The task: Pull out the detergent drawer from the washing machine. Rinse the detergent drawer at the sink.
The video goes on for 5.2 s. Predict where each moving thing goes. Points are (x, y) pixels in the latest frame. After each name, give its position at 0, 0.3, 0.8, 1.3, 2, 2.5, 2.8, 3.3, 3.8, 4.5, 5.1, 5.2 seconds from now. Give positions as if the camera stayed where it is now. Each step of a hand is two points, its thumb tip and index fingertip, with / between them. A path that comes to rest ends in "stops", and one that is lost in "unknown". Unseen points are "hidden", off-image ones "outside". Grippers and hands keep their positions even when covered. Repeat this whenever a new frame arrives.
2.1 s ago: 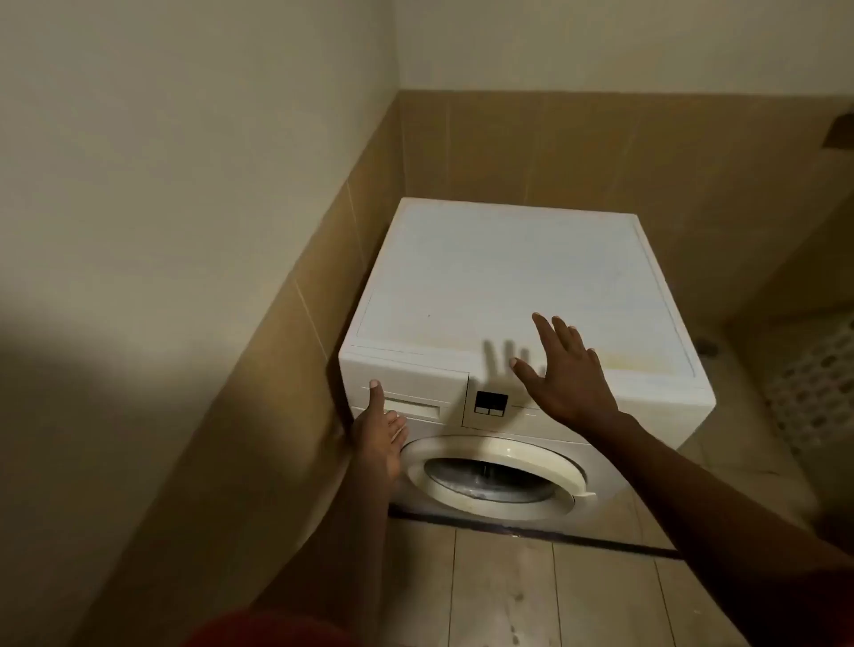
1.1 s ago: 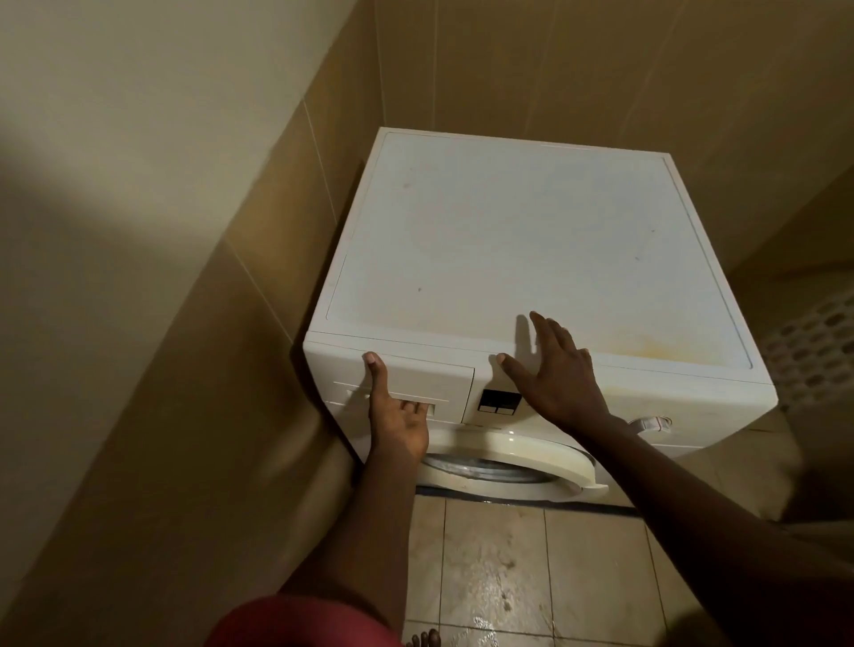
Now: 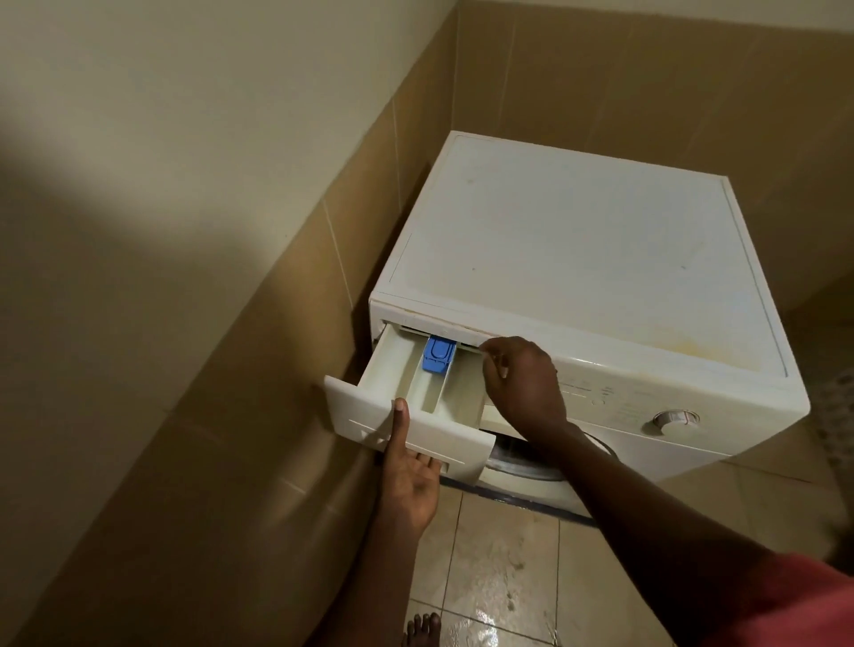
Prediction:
white detergent drawer with blue insert: (419, 394) (416, 389) (417, 389) (417, 398) (419, 481) (638, 623) outside hidden hidden hidden hidden hidden
left hand: (409, 411)/(406, 411) (409, 407)/(400, 406) (414, 407)/(402, 412) (417, 418)/(407, 420) (411, 538)/(412, 506) outside/(585, 623) outside unknown
right hand: (490, 356)/(481, 347) (448, 368)/(436, 352) (452, 382)/(437, 349) (445, 380)/(437, 351) (466, 426)/(457, 392) (765, 552)/(745, 535) outside unknown

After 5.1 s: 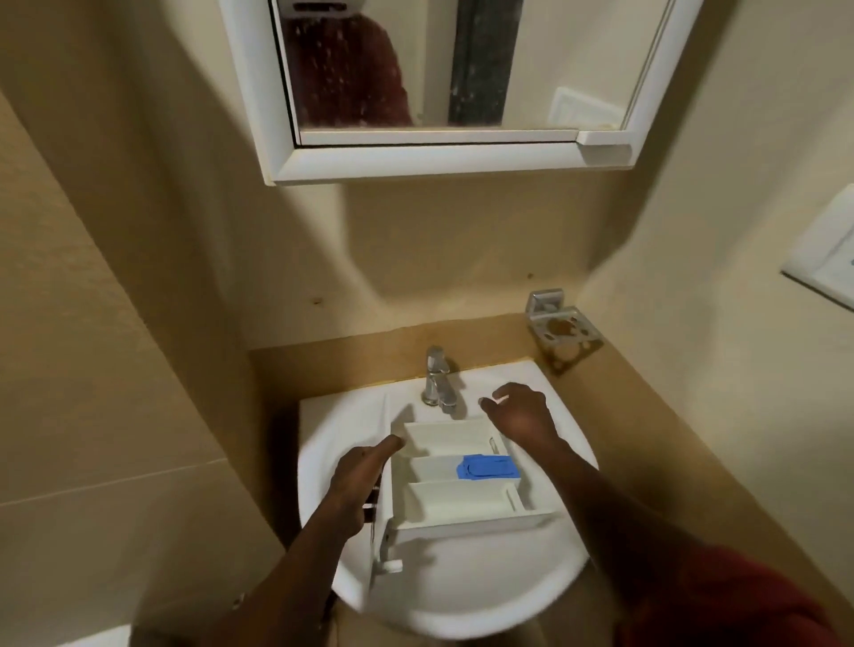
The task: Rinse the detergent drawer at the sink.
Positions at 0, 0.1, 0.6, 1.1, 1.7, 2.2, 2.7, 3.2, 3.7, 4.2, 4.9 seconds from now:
white detergent drawer with blue insert: (447, 478) (449, 467) (453, 468) (459, 465) (461, 462) (472, 464) (466, 466) (470, 462) (461, 466) (465, 468) (460, 463)
left hand: (403, 441)/(399, 465) (405, 437)/(401, 456) (415, 444)/(398, 457) (418, 450)/(398, 460) (428, 457)/(410, 459) (438, 464)/(415, 458) (427, 468)/(411, 463) (434, 464)/(412, 458) (425, 462)/(403, 465) (421, 471)/(404, 462) (423, 456)/(397, 463)
right hand: (480, 398)/(492, 398) (466, 373)/(477, 375) (437, 362)/(454, 370) (452, 359)/(452, 371) (447, 431)/(454, 429) (463, 449)/(466, 451) (437, 450)/(444, 456) (467, 445)/(471, 447) (452, 437)/(456, 447) (428, 457)/(431, 464) (455, 432)/(457, 431)

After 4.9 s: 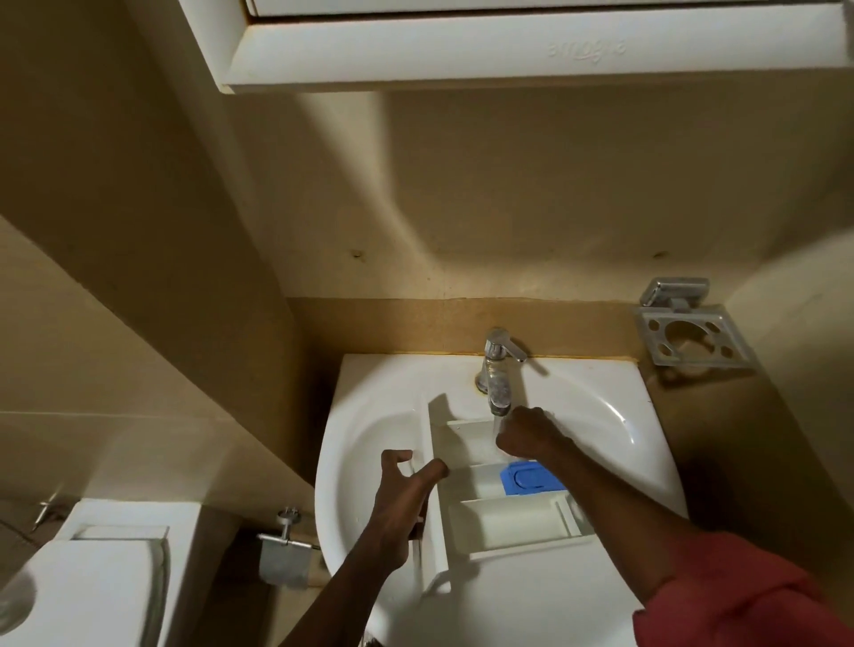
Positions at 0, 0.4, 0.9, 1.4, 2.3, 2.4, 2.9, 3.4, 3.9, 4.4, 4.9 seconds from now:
white detergent drawer with blue insert: (494, 488) (486, 492) (480, 488) (466, 510) (470, 533) (469, 530) (457, 486) (449, 468) (453, 464) (453, 466) (456, 456)
left hand: (447, 470)/(421, 460) (441, 474)/(418, 461) (432, 472)/(410, 460) (378, 425)/(378, 464) (423, 507)/(427, 499) (419, 507)/(422, 496) (409, 472)/(401, 462) (404, 481)/(393, 457) (414, 473)/(395, 444) (413, 473)/(397, 444) (418, 463)/(400, 432)
right hand: (506, 436)/(511, 431) (453, 462)/(442, 461) (521, 435)/(535, 449) (495, 447)/(501, 453) (461, 419)/(468, 430) (478, 428)/(488, 452) (495, 409)/(495, 414) (496, 516)/(481, 488) (484, 497)/(483, 475) (461, 466)/(484, 444) (491, 441)/(506, 456)

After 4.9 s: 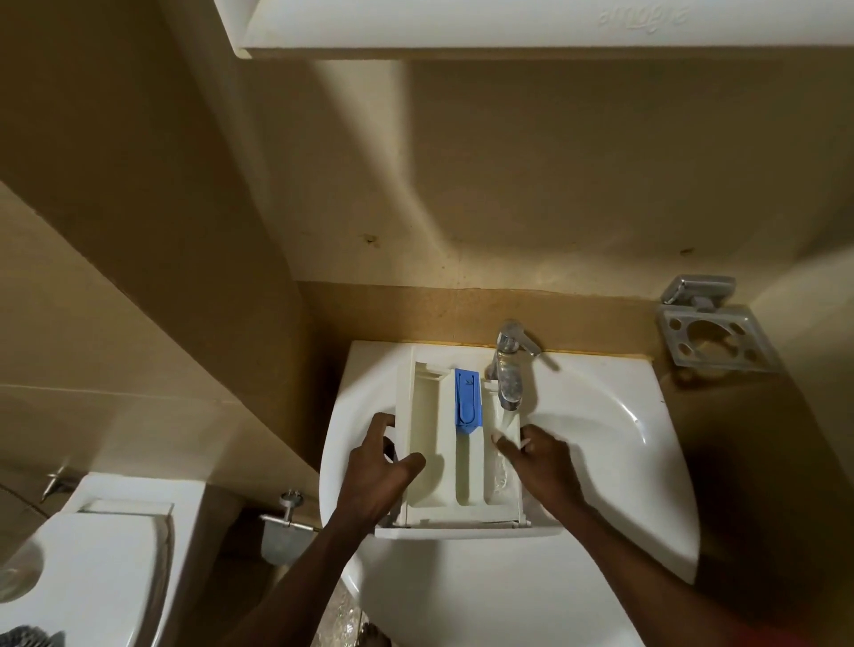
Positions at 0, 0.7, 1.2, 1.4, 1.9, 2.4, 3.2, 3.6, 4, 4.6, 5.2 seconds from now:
white detergent drawer with blue insert: (463, 451) (467, 451) (472, 460) (469, 454) (470, 458) (486, 469) (493, 468) (493, 472) (494, 475) (494, 470) (493, 465)
left hand: (425, 457)/(407, 424) (412, 459)/(415, 429) (424, 462)/(417, 430) (424, 463)/(414, 427) (419, 463)/(415, 442) (438, 476)/(436, 446) (469, 469)/(440, 446) (471, 471)/(439, 446) (464, 476)/(442, 448) (466, 474)/(444, 450) (463, 460)/(441, 450)
right hand: (498, 436)/(513, 453) (520, 437)/(510, 427) (514, 500)/(506, 512) (499, 456)/(472, 427) (513, 440)/(496, 417) (553, 432)/(547, 415) (540, 457)/(552, 428) (526, 473)/(501, 471) (467, 492)/(462, 460) (481, 423)/(480, 440) (469, 450)/(485, 475)

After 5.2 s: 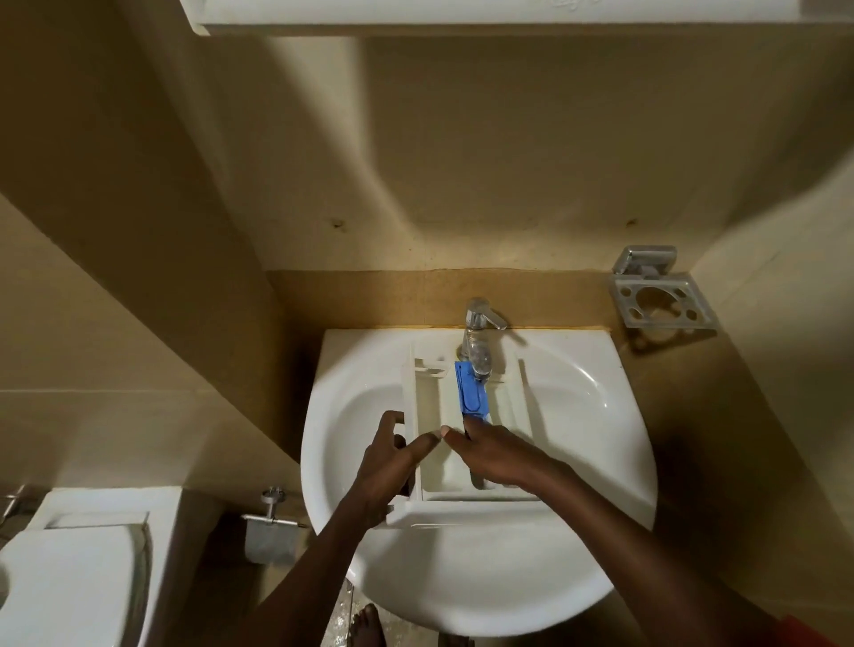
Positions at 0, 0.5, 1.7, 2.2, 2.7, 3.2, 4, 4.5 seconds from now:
white detergent drawer with blue insert: (467, 432) (460, 433) (444, 434) (449, 434) (461, 438) (466, 439) (463, 442) (460, 442)
left hand: (439, 428)/(418, 423) (426, 439)/(412, 420) (410, 435)/(389, 413) (412, 445)/(392, 410) (423, 450)/(407, 418) (425, 438)/(424, 428) (432, 442)/(418, 425) (425, 436)/(413, 420)
right hand: (444, 419)/(460, 442) (428, 424)/(435, 420) (501, 454)/(490, 450) (477, 465)/(476, 454) (493, 483)/(488, 500) (444, 475)/(427, 491) (430, 494)/(416, 498) (480, 452)/(475, 456)

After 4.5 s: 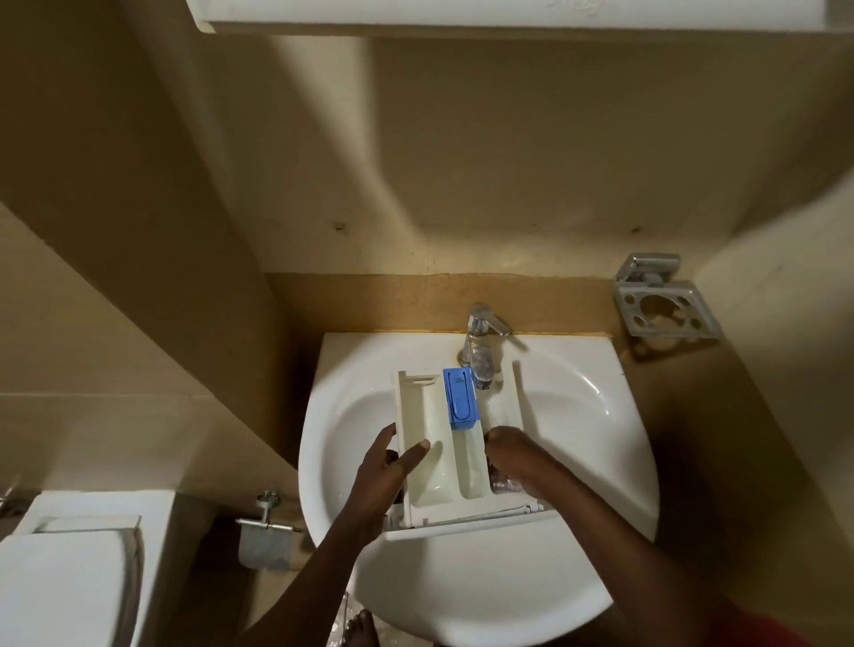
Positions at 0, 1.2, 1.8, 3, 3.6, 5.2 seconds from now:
white detergent drawer with blue insert: (462, 448) (428, 466) (404, 424) (357, 379) (339, 398) hidden
left hand: (427, 442)/(414, 426) (398, 438)/(380, 438) (410, 425)/(361, 379) (348, 392)/(310, 327) (320, 412)/(271, 358) unknown
right hand: (482, 458)/(477, 462) (499, 431)/(487, 423) (430, 435)/(420, 432) (506, 317)/(498, 322) (489, 318)/(491, 325) unknown

